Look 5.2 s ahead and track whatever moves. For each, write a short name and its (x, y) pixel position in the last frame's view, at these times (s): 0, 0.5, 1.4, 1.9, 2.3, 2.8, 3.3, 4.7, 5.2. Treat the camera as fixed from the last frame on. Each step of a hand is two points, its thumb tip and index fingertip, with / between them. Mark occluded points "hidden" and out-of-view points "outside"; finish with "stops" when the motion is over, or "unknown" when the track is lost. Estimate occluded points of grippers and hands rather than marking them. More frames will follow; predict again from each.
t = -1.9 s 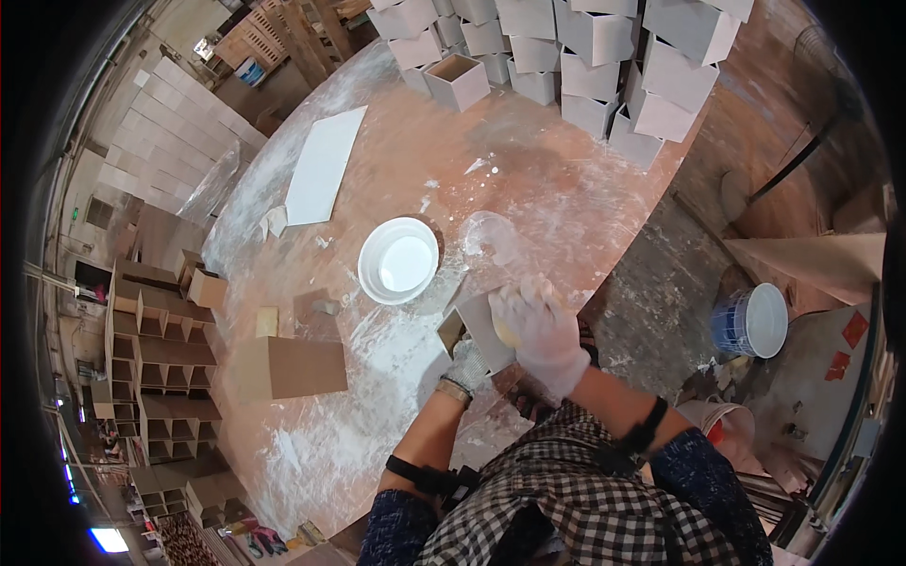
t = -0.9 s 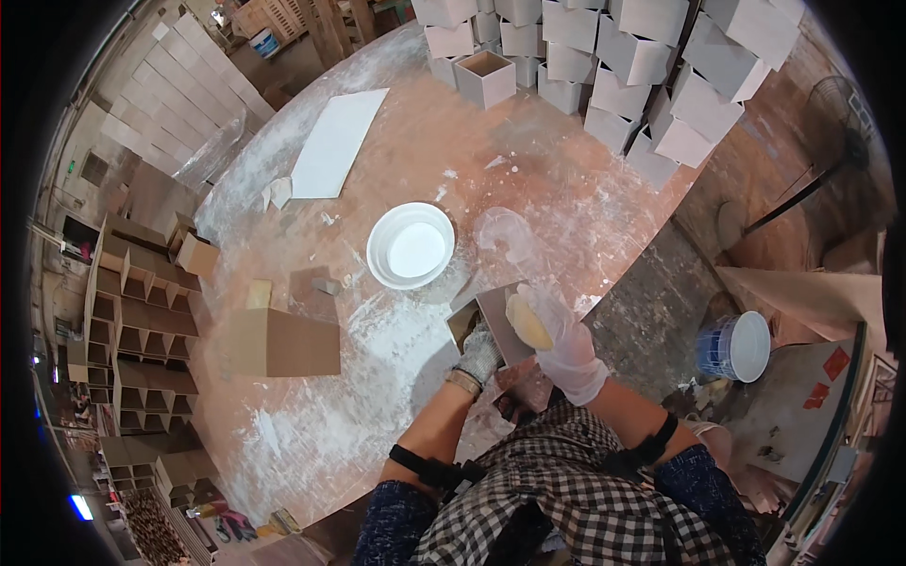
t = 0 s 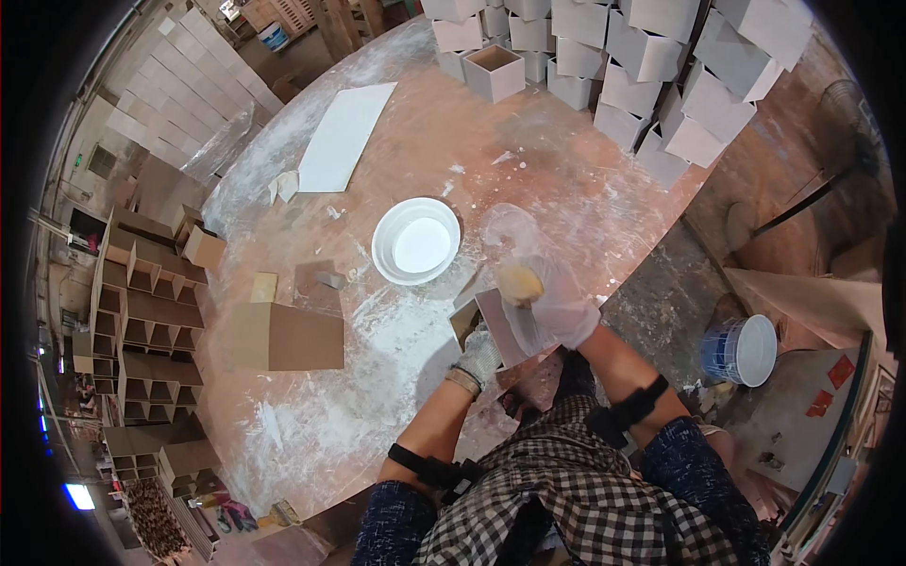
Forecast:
round yellow sponge: (520, 284) (526, 284) (506, 277) (597, 304) (523, 301) (566, 315) (536, 362) (514, 281) (570, 358)
left hand: (513, 337)/(509, 321) (527, 339)/(520, 319) (513, 334)/(508, 318) (508, 341)/(506, 325) (513, 339)/(507, 317) (505, 340)/(505, 322) (519, 338)/(511, 310) (516, 331)/(511, 302) (502, 335)/(503, 323)
right hand: (525, 302)/(510, 273) (530, 311)/(514, 288) (508, 306)/(494, 275) (588, 327)/(586, 291) (537, 314)/(525, 266) (574, 327)/(572, 280) (544, 374)/(535, 326) (529, 296)/(515, 251) (580, 358)/(569, 328)

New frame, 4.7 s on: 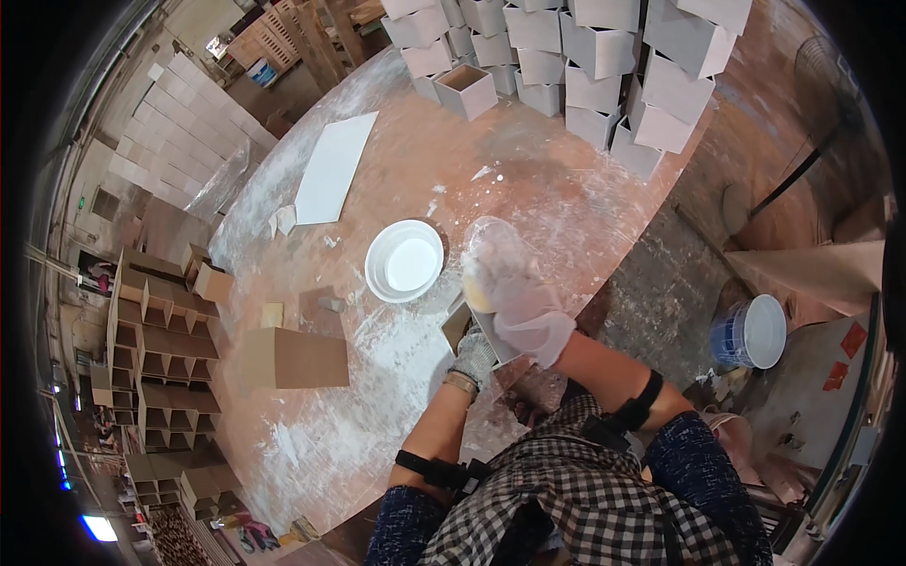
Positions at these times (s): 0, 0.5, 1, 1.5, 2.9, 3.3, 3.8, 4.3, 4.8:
white-coated open box: (483, 327) (485, 329) (480, 329) (457, 340) (409, 351) (425, 361) (453, 350) (464, 344) (469, 336)
round yellow sponge: (484, 291) (550, 360) (546, 338) (564, 327) (429, 388) (560, 305) (566, 330) (489, 295) (511, 281)
left hand: (505, 340)/(498, 312) (493, 345)/(493, 333) (498, 349)/(494, 327) (459, 352)/(459, 335) (449, 357)/(439, 325) (448, 367)/(434, 342) (454, 358)/(453, 340) (476, 342)/(471, 325) (478, 336)/(474, 322)
right hand: (501, 304)/(481, 263) (561, 359)/(544, 330) (527, 356)/(513, 324) (576, 348)/(568, 307) (469, 389)/(433, 362) (568, 342)/(563, 288) (572, 340)/(569, 297) (498, 310)/(490, 275) (522, 310)/(510, 268)

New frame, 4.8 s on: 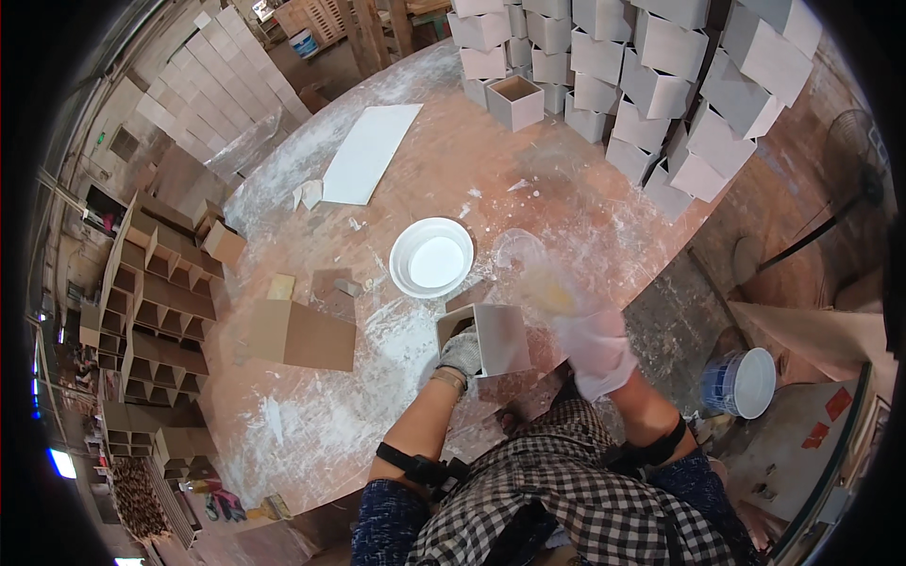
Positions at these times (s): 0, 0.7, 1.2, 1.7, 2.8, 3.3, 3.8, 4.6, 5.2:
round yellow sponge: (549, 294) (504, 338) (499, 334) (531, 260) (522, 355) (512, 308) (502, 340) (550, 327) (508, 347)
left hand: (496, 341)/(493, 327) (481, 333)/(483, 325) (478, 328)/(482, 318) (471, 336)/(476, 328) (488, 336)/(490, 324) (486, 337)/(485, 324) (490, 335)/(487, 324) (481, 342)/(480, 331) (495, 335)/(489, 321)
right hand: (554, 324)/(551, 282) (507, 360)/(500, 306) (511, 356)/(490, 312) (539, 283)/(544, 241) (527, 365)/(527, 327) (522, 328)/(524, 282) (512, 347)/(521, 309) (559, 344)/(565, 299) (515, 363)/(511, 322)

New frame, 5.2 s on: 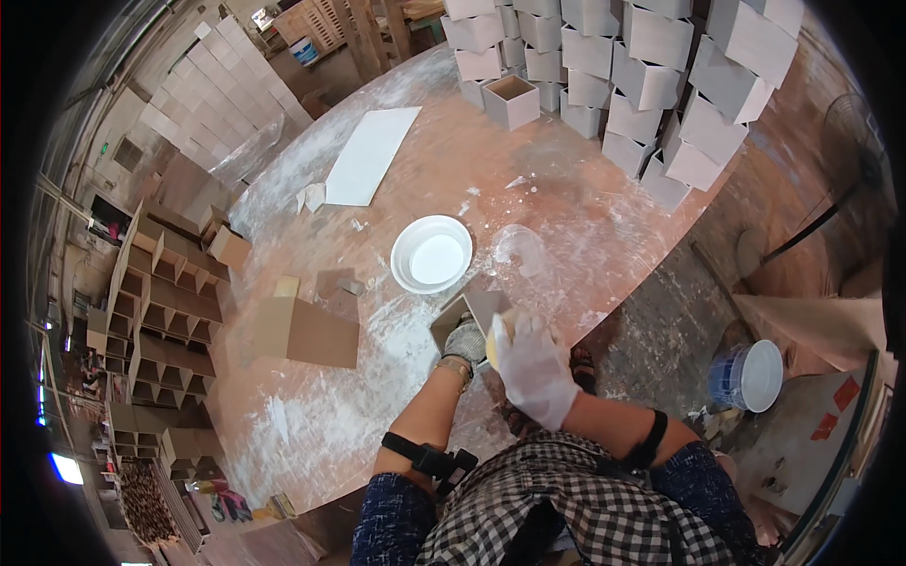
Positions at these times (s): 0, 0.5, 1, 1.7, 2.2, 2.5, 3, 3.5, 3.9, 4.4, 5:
white-coated open box: (474, 327) (472, 334) (448, 353) (463, 345) (475, 337) (468, 331) (469, 335) (461, 331) (467, 334) (464, 341) (489, 319)
round yellow sponge: (505, 340) (592, 365) (555, 348) (534, 348) (508, 301) (489, 330) (523, 356) (469, 311) (510, 411) (579, 379) (596, 369)
left hand: (495, 331)/(490, 319) (477, 340)/(480, 323) (457, 355)/(455, 336) (478, 346)/(476, 322) (494, 336)/(480, 319) (493, 336)/(481, 319) (478, 337)/(473, 322) (484, 339)/(476, 322) (480, 338)/(472, 322) (464, 348)/(471, 329) (488, 302)/(494, 299)
right hand: (513, 355)/(507, 315) (602, 381)/(604, 339) (571, 367)/(563, 318) (548, 363)/(543, 352) (509, 316)/(508, 295) (503, 345)/(499, 308) (538, 369)/(532, 335) (476, 327)/(479, 309) (530, 417)/(509, 385) (588, 388)/(581, 357) (599, 376)/(596, 347)

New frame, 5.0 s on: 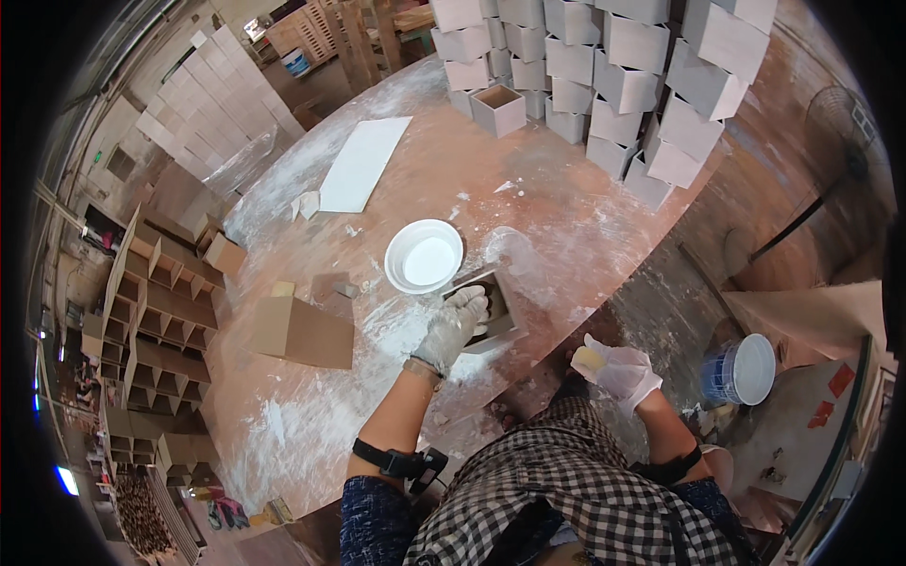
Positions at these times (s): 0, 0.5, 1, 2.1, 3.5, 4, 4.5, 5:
white-coated open box: (481, 313) (486, 305) (524, 260) (490, 83) stops
round yellow sponge: (587, 362) (604, 360) (628, 334) (699, 303) (670, 254) (548, 275) (440, 314) (458, 305)
brown open box: (289, 330) (289, 330) (289, 330) (289, 330) (289, 330) (289, 330) (282, 330) (316, 338)
left hand: (480, 299)/(486, 296) (499, 331)/(496, 318) (504, 259)/(505, 253) (495, 91)/(491, 86) (542, 231)/(556, 223) (370, 387)/(348, 385) (325, 352)/(309, 342) (347, 357)/(344, 345)
right hand: (591, 369)/(587, 341) (603, 365)/(606, 339) (634, 316)/(620, 328) (691, 291)/(688, 288) (689, 243)/(667, 236) (570, 260)/(543, 247) (467, 296)/(450, 284) (478, 302)/(458, 285)

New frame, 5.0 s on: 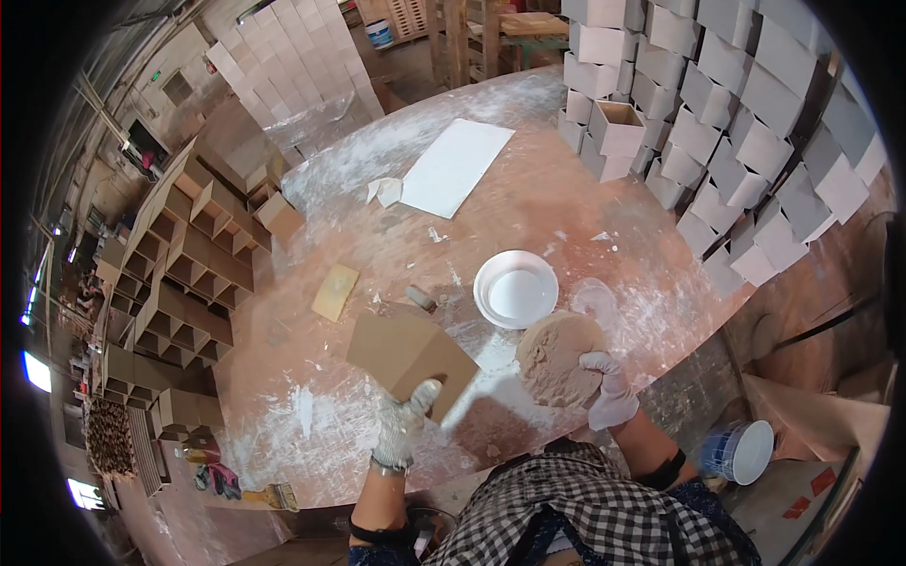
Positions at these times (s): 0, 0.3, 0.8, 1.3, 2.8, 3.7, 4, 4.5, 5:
round yellow sponge: (562, 359) (597, 343) (567, 350) (563, 397) (562, 407) (552, 401) (531, 368) (533, 383) (537, 372)
brown open box: (411, 362) (515, 389) (539, 365) (521, 376) (517, 378) (516, 377) (508, 381) (508, 377) (514, 371)
left hand: (434, 384)/(428, 368) (510, 379)/(510, 366) (523, 356)/(529, 343) (523, 406)/(528, 392) (519, 413)/(519, 403) (522, 408)/(527, 402) (524, 408)/(524, 395) (519, 398)/(523, 384) (525, 395)/(526, 372)
right hand: (585, 363)/(563, 338) (612, 349)/(599, 325) (579, 372)/(558, 332) (564, 386)/(549, 370) (566, 409)/(551, 383) (553, 401)/(538, 379) (541, 378)/(531, 351) (536, 400)/(528, 371) (539, 389)/(532, 359)

